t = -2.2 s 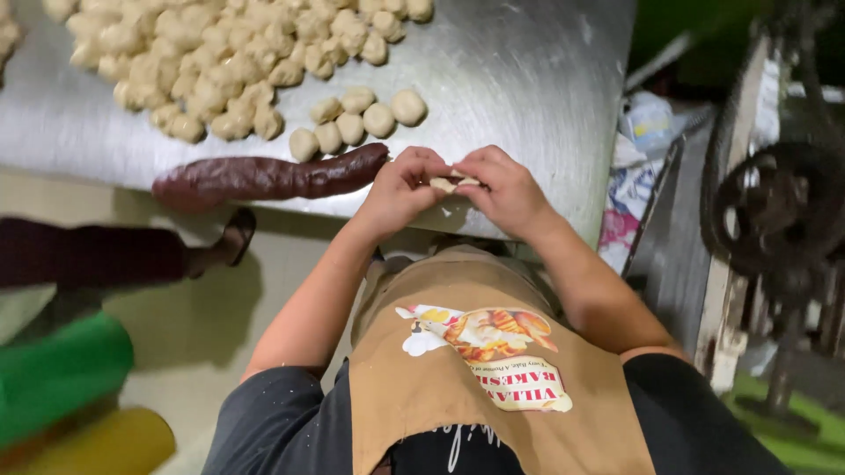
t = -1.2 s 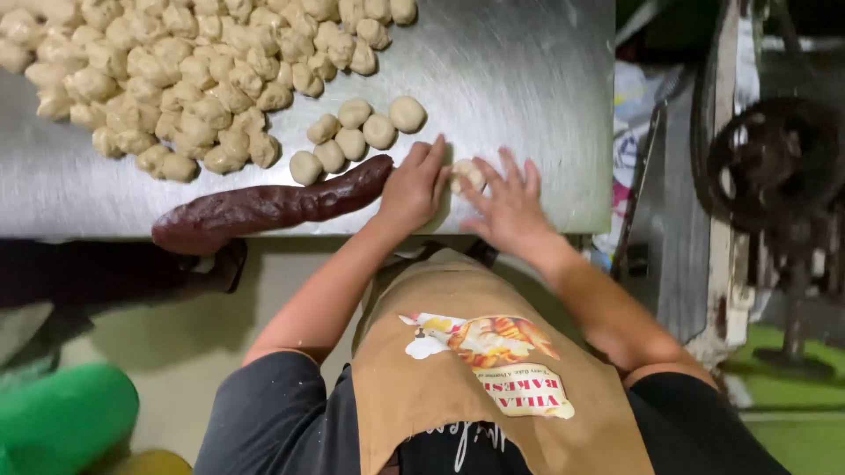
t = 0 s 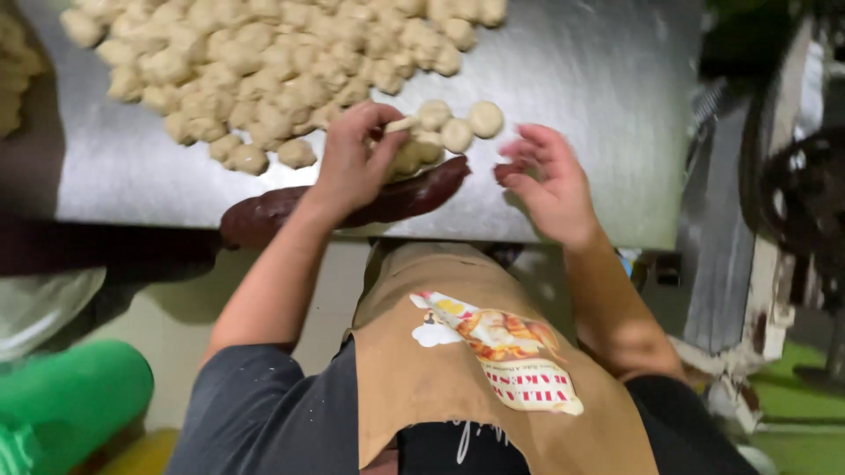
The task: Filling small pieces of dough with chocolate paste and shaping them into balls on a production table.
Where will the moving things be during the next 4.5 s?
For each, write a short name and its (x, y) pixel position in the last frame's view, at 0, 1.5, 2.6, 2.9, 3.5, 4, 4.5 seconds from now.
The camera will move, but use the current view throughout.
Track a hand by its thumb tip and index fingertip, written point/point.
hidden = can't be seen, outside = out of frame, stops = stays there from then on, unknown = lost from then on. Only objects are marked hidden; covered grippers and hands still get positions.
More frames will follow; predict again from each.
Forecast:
small dough piece: (400, 125) (575, 186) (595, 196) (505, 203) hidden hidden hidden
bit of chocolate paste: hidden hidden hidden hidden hidden (567, 165) (658, 187)
left hand: (402, 137)/(402, 127) (566, 187)/(562, 184) (575, 205)/(571, 184) (515, 203)/(514, 174) (345, 171)/(345, 145) (328, 96)/(323, 86) (569, 193)/(570, 189)
right hand: (503, 180)/(516, 136) (579, 194)/(583, 184) (606, 181)/(619, 151) (567, 172)/(562, 157) (441, 197)/(441, 168) (564, 167)/(573, 156) (665, 187)/(662, 170)

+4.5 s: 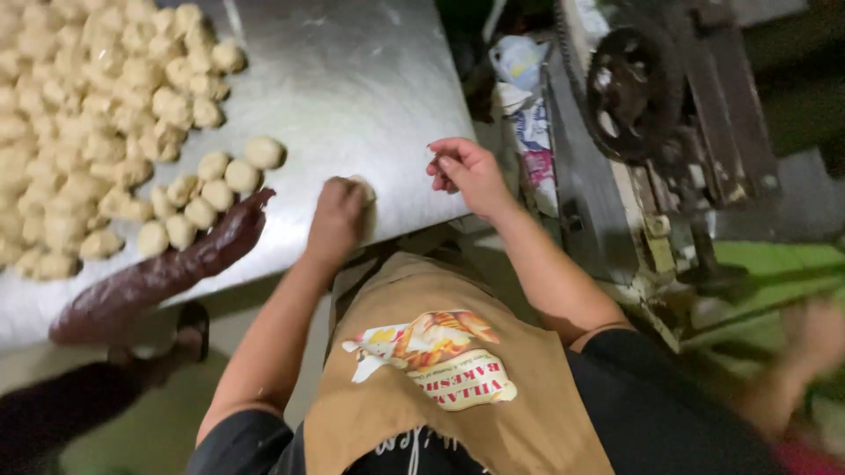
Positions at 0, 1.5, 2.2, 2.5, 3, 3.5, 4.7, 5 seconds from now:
small dough piece: (359, 191) (312, 208) (341, 202) (337, 234) hidden hidden hidden hidden
bit of chocolate paste: (437, 165) (381, 165) hidden hidden hidden hidden hidden hidden
left hand: (353, 200)/(356, 196) (311, 206)/(312, 203) (342, 208)/(329, 193) (339, 226)/(332, 220) (352, 230)/(345, 224) (334, 222)/(336, 211) (157, 169)/(152, 169) (153, 118)/(154, 117)
right hand: (442, 163)/(433, 149) (374, 175)/(379, 140) (350, 211)/(341, 191) (352, 241)/(334, 212) (359, 232)/(361, 236) (341, 221)/(340, 228) (220, 220)/(217, 218) (278, 190)/(276, 181)

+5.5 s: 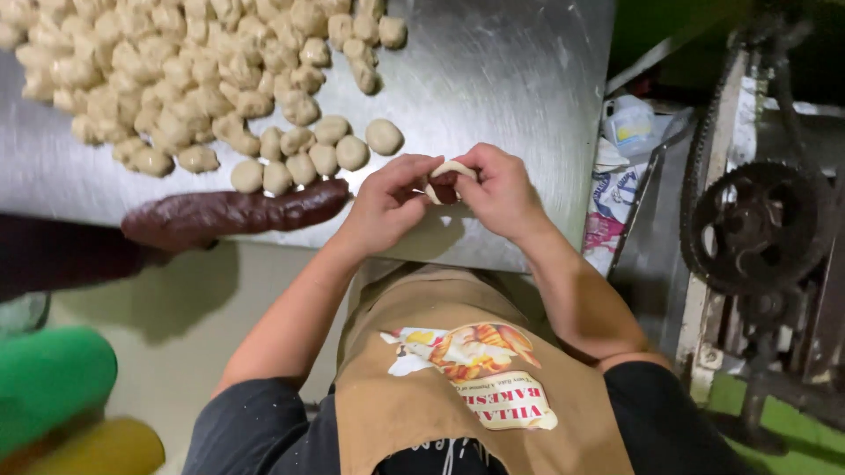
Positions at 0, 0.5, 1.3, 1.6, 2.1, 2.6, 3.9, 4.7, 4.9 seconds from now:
small dough piece: (449, 178) (443, 208) (422, 215) (425, 206) (427, 217) hidden (339, 103) stops
small dough piece: (366, 79) (366, 79) (366, 79) (366, 79) (366, 79) (359, 81) (273, 239) (382, 205) (413, 208)
left hand: (427, 196)/(441, 161) (430, 218)/(430, 198) (405, 219)/(403, 204) (414, 216)/(415, 214) (414, 216)/(412, 206) (326, 92)/(322, 90) (253, 247)/(245, 226) (363, 209)/(362, 195) (401, 224)/(401, 202)
right hand: (449, 177)/(447, 167) (443, 205)/(438, 192) (431, 231)/(438, 207) (424, 218)/(423, 206) (425, 167)/(415, 155) (319, 206)/(316, 184) (320, 194)/(325, 177) (381, 245)/(369, 190) (409, 217)/(406, 203)

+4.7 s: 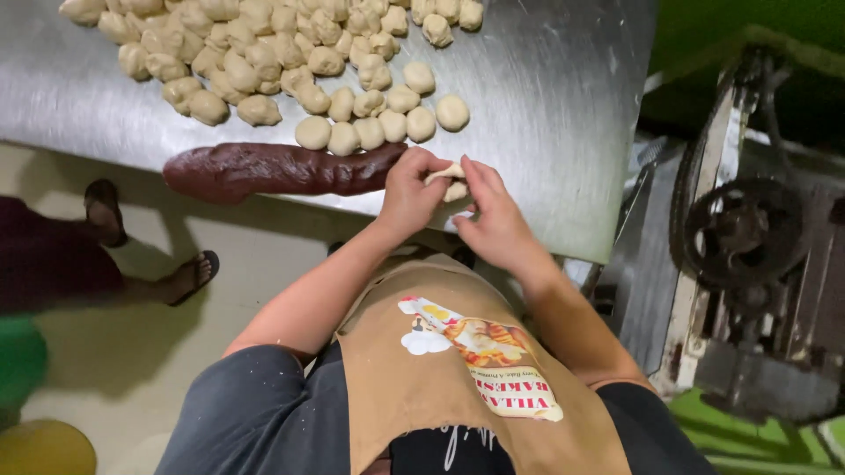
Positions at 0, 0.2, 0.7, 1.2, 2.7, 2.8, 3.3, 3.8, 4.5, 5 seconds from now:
small dough piece: (450, 181) (474, 188) (477, 194) (479, 205) (433, 82) stops
left hand: (448, 178)/(449, 165) (479, 197)/(479, 176) (484, 200)/(479, 197) (449, 122)/(448, 104) (457, 204)/(461, 185) (466, 217)/(465, 184) (464, 204)/(467, 190) (452, 193)/(448, 194) (440, 69)/(443, 55) (440, 16)/(434, 10)
right hand: (463, 215)/(465, 159) (486, 192)/(484, 178) (496, 200)/(495, 191) (492, 205)/(498, 196) (466, 192)/(457, 177) (475, 190)/(469, 181) (471, 199)/(467, 186) (460, 195)/(463, 192) (511, 162)/(524, 132) (512, 153)/(516, 137)

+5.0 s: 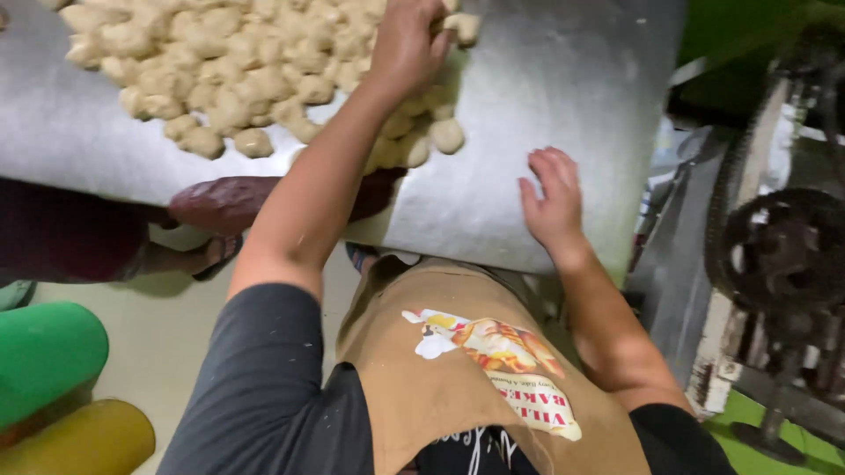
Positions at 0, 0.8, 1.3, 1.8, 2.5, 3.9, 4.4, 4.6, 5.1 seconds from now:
small dough piece: hidden (366, 221) (368, 236) (425, 210) (471, 214) (466, 67) (450, 77) stops
small dough piece: hidden (463, 27) (463, 27) (463, 27) hidden outside (282, 214) (299, 271) (369, 277)
left hand: (437, 39)/(429, 35) (339, 230)/(332, 218) (362, 251)/(356, 244) (417, 223)/(420, 215) (452, 227)/(464, 200) (447, 2)/(440, 2) (271, 205)/(274, 200) (279, 270)/(284, 258) (361, 289)/(367, 275)
right hand: (519, 179)/(524, 162) (375, 219)/(373, 184) (378, 222)/(372, 204) (450, 217)/(453, 180) (463, 233)/(469, 213) (435, 85)/(436, 57) (366, 217)/(366, 183) (365, 214)/(369, 197) (377, 205)/(368, 180)

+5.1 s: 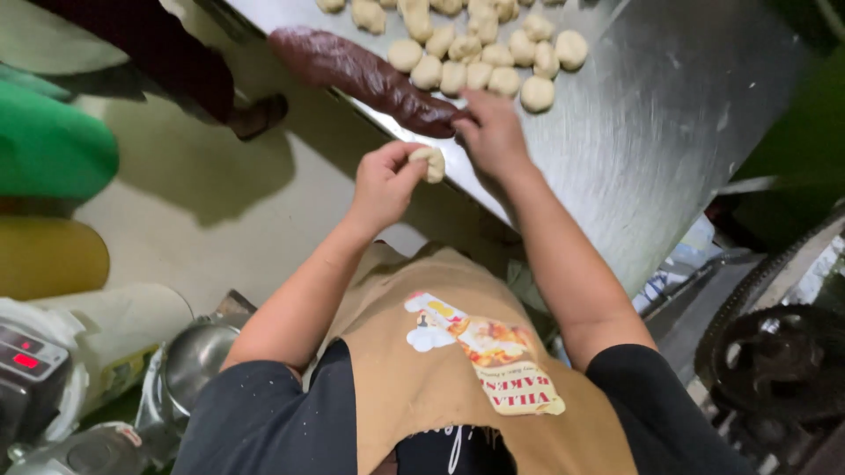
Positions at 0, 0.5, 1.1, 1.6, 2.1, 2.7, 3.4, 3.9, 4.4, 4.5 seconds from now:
chocolate paste log: (367, 79) (367, 79) (367, 79) (367, 79) (367, 79) (367, 79) (368, 68) (362, 58) (482, 160) (521, 196)
small dough piece: (428, 162) (445, 134) (470, 164) (512, 171) (508, 177) outside hidden hidden hidden hidden
left hand: (421, 162)/(431, 154) (431, 145)/(454, 126) (471, 164)/(481, 150) (500, 183)/(503, 181) (498, 182)/(497, 177) (280, 74)/(244, 40) (334, 49)/(316, 10) (332, 46)/outside (445, 139)/(422, 88) (481, 191)/(476, 126)
right hand: (457, 119)/(462, 92) (446, 154)/(450, 128) (481, 172)/(486, 157) (511, 182)/(515, 175) (506, 174)/(515, 171) outside (398, 102)/(424, 69) (395, 109)/(421, 76) (546, 171)/(572, 158) (593, 215)/(621, 197)

